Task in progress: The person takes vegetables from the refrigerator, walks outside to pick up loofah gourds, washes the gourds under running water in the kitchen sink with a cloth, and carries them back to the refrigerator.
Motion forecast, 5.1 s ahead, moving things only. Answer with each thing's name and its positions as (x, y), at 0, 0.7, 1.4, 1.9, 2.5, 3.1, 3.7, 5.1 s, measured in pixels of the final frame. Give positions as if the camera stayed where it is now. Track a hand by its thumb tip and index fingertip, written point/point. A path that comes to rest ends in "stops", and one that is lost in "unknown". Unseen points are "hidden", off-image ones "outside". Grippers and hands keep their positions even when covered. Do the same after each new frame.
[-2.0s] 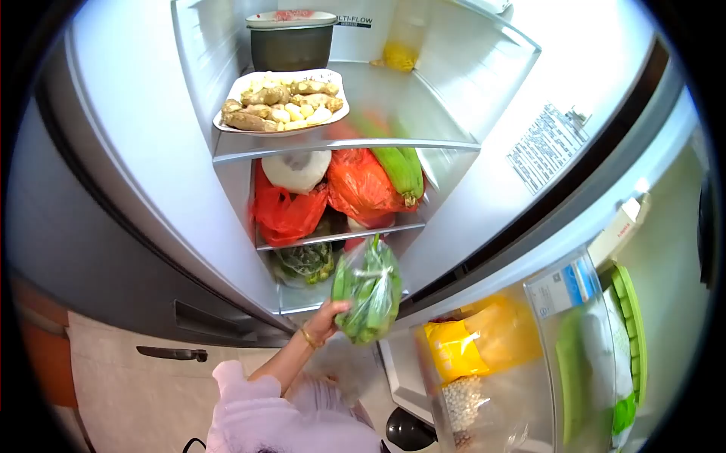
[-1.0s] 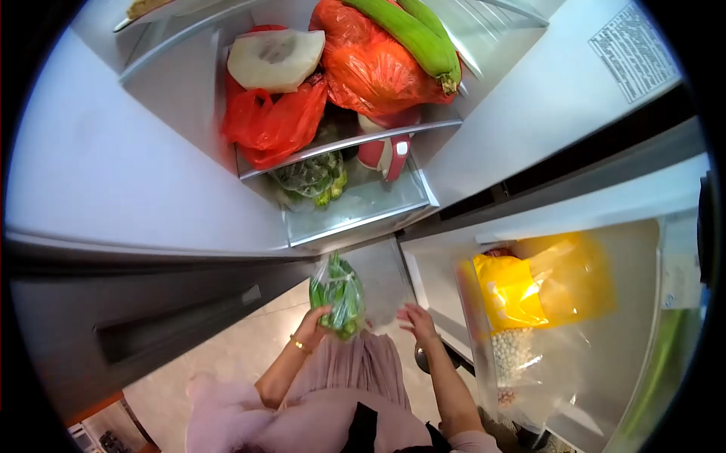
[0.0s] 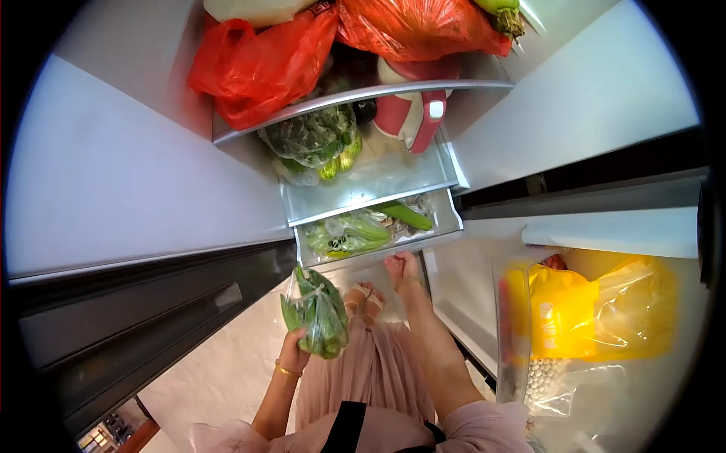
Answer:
clear bag of small green vegetables: (315, 314) (396, 251) (420, 217) stops
smiley-print bag of pale green gourds: (346, 234) (346, 234) (346, 234) (351, 241) (387, 250) (360, 275) (366, 270) (353, 245)
left hand: (301, 331)/(311, 316) (387, 248)/(398, 250) (390, 248)/(381, 234) (348, 262)/(347, 256) (354, 279)/(349, 273) (341, 257)/(354, 244) (339, 248)/(348, 241) (352, 270)/(353, 251)
right hand: (397, 252)/(399, 254) (422, 271)/(409, 274) (414, 248)/(425, 235) (404, 260)/(407, 254) (418, 249)/(397, 243) (382, 280)/(394, 258) (400, 275)/(383, 264) (380, 290)/(375, 291)

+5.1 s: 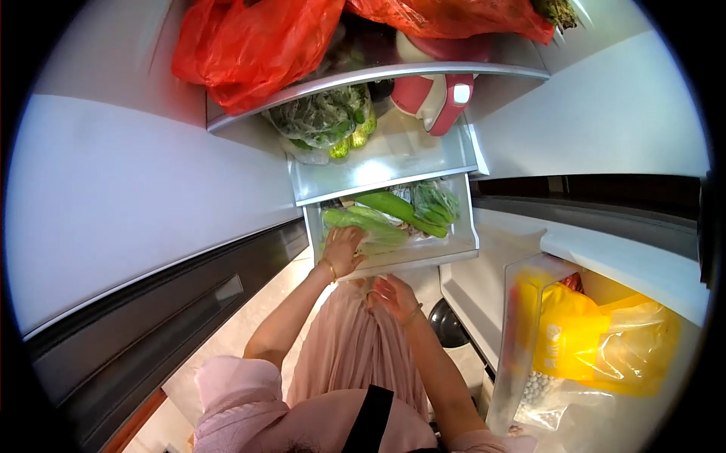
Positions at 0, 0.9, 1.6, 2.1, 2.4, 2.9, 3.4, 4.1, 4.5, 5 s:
clear crisper drawer: (391, 229) (391, 218) (391, 193) (386, 185) (386, 185) (386, 185) hidden hidden hidden hidden
smiley-print bag of pale green gourds: (363, 229) (358, 214) hidden hidden hidden hidden hidden hidden hidden hidden
refrigerator door: (596, 345) (596, 345) (596, 345) (596, 345) (684, 321) (662, 357) outside hidden hidden hidden
left hand: (361, 254)/(362, 234) (337, 275)/(336, 265) (325, 286)/(326, 277) (329, 330)/(327, 337) (317, 387)/(326, 394) (229, 399)/(236, 400) (164, 400)/(166, 398) (86, 349)/(84, 348) (66, 311)/(64, 311) (46, 248)/(44, 246)
right hand: (388, 277)/(383, 277) (380, 252)/(382, 247) (367, 200)/(368, 192) (463, 415)/(480, 407) (484, 448)/(509, 448) (449, 446)/outside (241, 386)/(245, 379) (97, 343)/(97, 336) (77, 310)/(77, 304) (58, 238)/(62, 232)

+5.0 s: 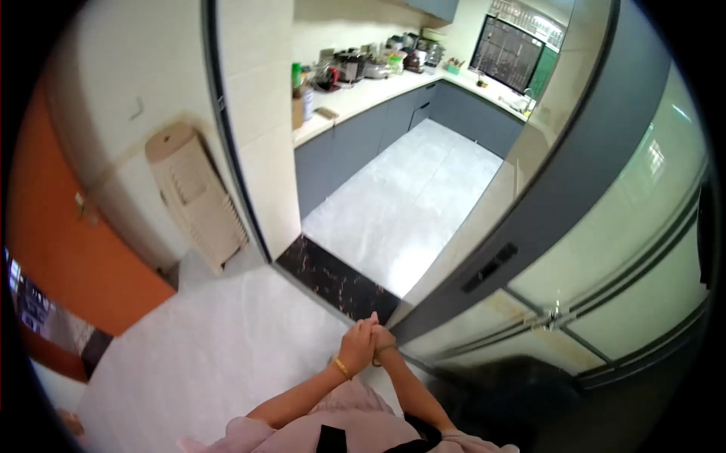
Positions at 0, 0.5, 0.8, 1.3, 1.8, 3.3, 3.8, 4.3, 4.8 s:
left hand: (375, 332)/(373, 320) (389, 200)/(389, 192) (420, 165)/(422, 158) (480, 164)/(484, 158) (527, 178)/(532, 173) (637, 275)/(635, 277) (651, 299)/(647, 299) (652, 306)/(651, 307) (650, 304)/(648, 305)
right hand: (362, 326)/(365, 322) (373, 213)/(387, 213) (413, 179)/(424, 186) (472, 179)/(475, 190) (523, 190)/(518, 199) (600, 339)/(597, 339) (620, 359)/(618, 360) (635, 347)/(633, 348) (628, 360)/(628, 359)

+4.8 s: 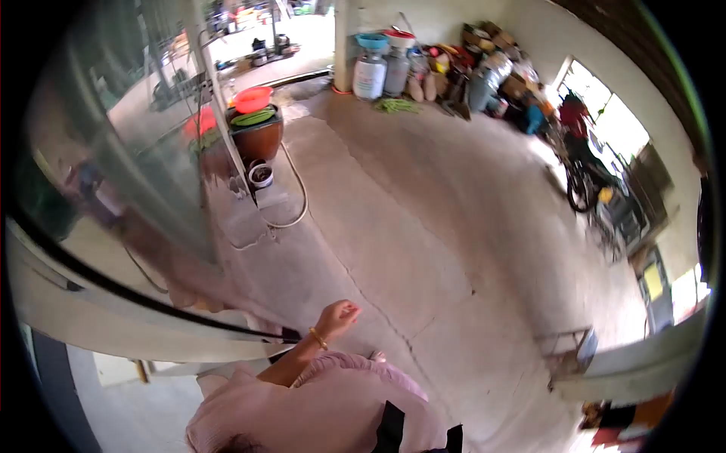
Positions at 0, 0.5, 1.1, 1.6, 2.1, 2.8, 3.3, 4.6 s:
green loofah with pointed tip: (252, 121) (252, 121) (252, 121) (252, 121) (252, 121) (251, 123) (251, 118) (257, 96)
green loofah with rounded tip: (254, 116) (254, 116) (254, 116) (254, 116) (254, 116) (247, 117) (244, 109) (254, 96)
dried loofah blossom tip: hidden hidden hidden hidden hidden (235, 131) (231, 128) (240, 108)
left hand: (360, 309)/(358, 310) (368, 219)/(367, 221) (364, 125)/(363, 127) (305, 131)/(307, 133) (272, 111)/(273, 112) (255, 123)/(256, 131) (252, 120)/(255, 126) (259, 101)/(258, 103)
right hand: (424, 421)/(419, 425) (467, 255)/(466, 257) (446, 204)/(446, 207) (366, 111)/(366, 114) (308, 103)/(307, 104) (269, 119)/(268, 119) (265, 111)/(264, 114) (261, 116)/(258, 109)

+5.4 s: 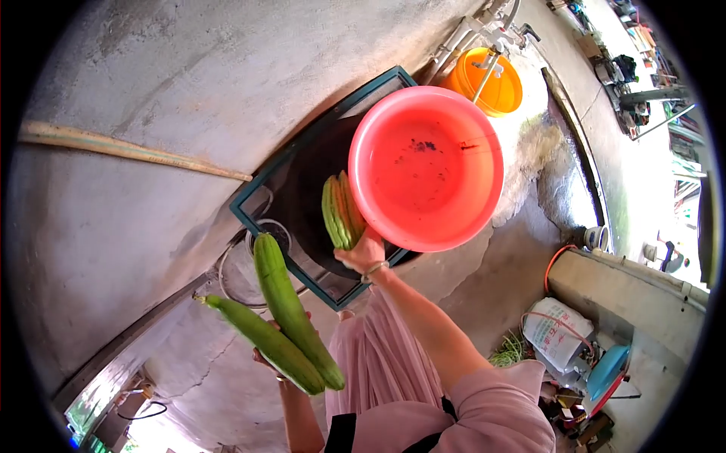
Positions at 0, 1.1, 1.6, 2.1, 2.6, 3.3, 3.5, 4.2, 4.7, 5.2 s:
green loofah with pointed tip: (268, 342) (260, 348) (229, 393) outside outside outside outside outside (125, 438) (103, 418)
green loofah with rounded tip: (292, 311) (276, 320) (236, 375) outside outside outside outside (145, 451) (116, 432) (96, 413)
pair of ridged yellow-green gourds: (343, 211) (343, 184) (346, 198) (346, 198) (346, 198) hidden hidden hidden hidden hidden
red plastic basin: (425, 169) (375, 163) (358, 192) stops
dried loofah blossom tip: (196, 297) (185, 307) (155, 343) outside outside outside outside (133, 442) (106, 423) (78, 393)
left hand: (248, 354)/(273, 326) (244, 362)/(262, 330) (226, 398)/(232, 366) outside/(209, 447) outside outside outside outside/(158, 448) (127, 438)/(129, 429) (108, 422)/(107, 412)
right hand: (339, 252)/(363, 223) (372, 214)/(374, 173) (354, 294)/(353, 284) outside/(255, 447) outside outside outside (134, 446)/(134, 441) (104, 423)/(105, 422) (76, 391)/(78, 392)

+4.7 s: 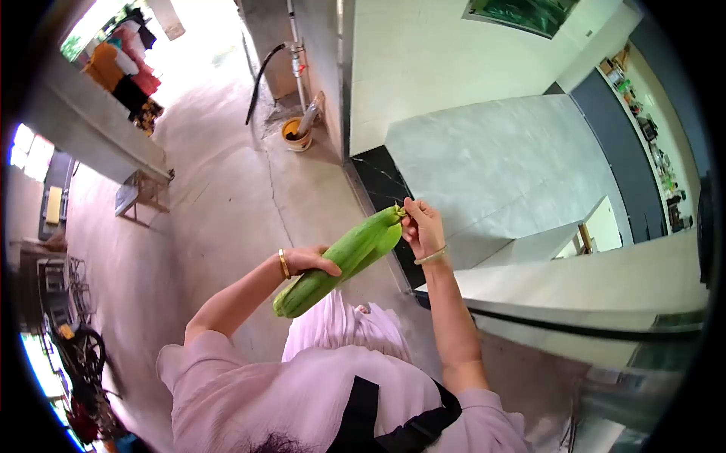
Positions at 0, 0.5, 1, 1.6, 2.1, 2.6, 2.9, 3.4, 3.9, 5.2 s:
green loofah with pointed tip: (338, 260) (369, 129) (470, 85) (563, 75) (599, 84) (620, 101) (620, 108) (642, 129) (654, 147) (660, 229)
green loofah with rounded tip: (374, 249) (404, 141) (491, 111) (571, 99) (604, 95) (623, 112) (623, 117) (645, 138) (654, 155) (657, 233)
dried loofah blossom tip: (405, 208) (485, 134) hidden hidden hidden (626, 188) (635, 197) (640, 212) (644, 224) hidden
left hand: (339, 272)/(345, 262) (356, 129)/(373, 142) (461, 76)/(469, 98) (560, 65)/(562, 83) (601, 82)/(602, 93) (618, 96)/(623, 108) (619, 104)/(623, 114) (641, 126)/(644, 135) (654, 145)/(654, 152) (661, 228)/(658, 231)
right hand: (409, 199)/(410, 213) (492, 132)/(486, 130) (530, 129)/(520, 138) (595, 131)/(592, 131) (621, 173)/(618, 170) (628, 189)/(627, 189) (637, 197)/(636, 196) (649, 211)/(648, 208) (648, 230)/(645, 230) (625, 237)/(625, 237)

